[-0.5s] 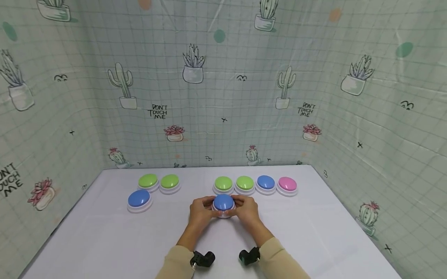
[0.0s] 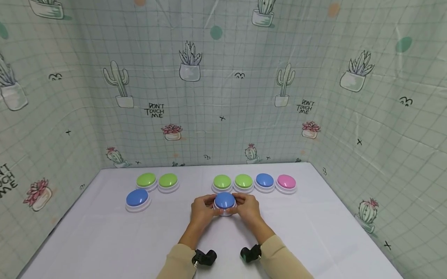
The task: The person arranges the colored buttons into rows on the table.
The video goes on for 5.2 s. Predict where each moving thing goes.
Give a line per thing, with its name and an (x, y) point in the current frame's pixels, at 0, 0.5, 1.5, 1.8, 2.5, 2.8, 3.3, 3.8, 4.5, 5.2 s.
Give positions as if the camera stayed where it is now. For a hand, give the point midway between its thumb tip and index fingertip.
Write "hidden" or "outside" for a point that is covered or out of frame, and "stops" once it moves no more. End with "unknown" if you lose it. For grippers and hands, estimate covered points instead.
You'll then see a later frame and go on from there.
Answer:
blue button with white base: (137, 199) (137, 199) (137, 199) (137, 199) (137, 199) (137, 199) (137, 199) (136, 198) (140, 199) (147, 202)
left hand: (222, 202) (221, 200) (220, 201) (220, 201) (218, 201) (218, 201) (178, 188) (138, 193) (140, 198) (147, 202)
right hand: (231, 201) (231, 201) (231, 201) (231, 201) (230, 201) (231, 199) (217, 185) (181, 192) (161, 199) (159, 201)

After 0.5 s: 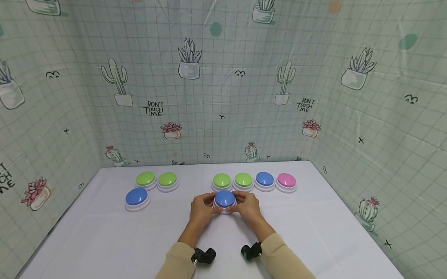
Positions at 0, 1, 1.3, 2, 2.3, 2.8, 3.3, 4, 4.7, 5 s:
blue button with white base: (137, 198) (137, 198) (137, 198) (137, 198) (137, 198) (137, 198) (136, 197) (139, 198) (147, 201) (151, 203)
left hand: (221, 199) (220, 200) (220, 200) (218, 200) (218, 200) (177, 187) (138, 192) (139, 197) (146, 201) (148, 203)
right hand: (231, 200) (231, 199) (231, 200) (230, 200) (231, 198) (217, 184) (181, 191) (160, 198) stops

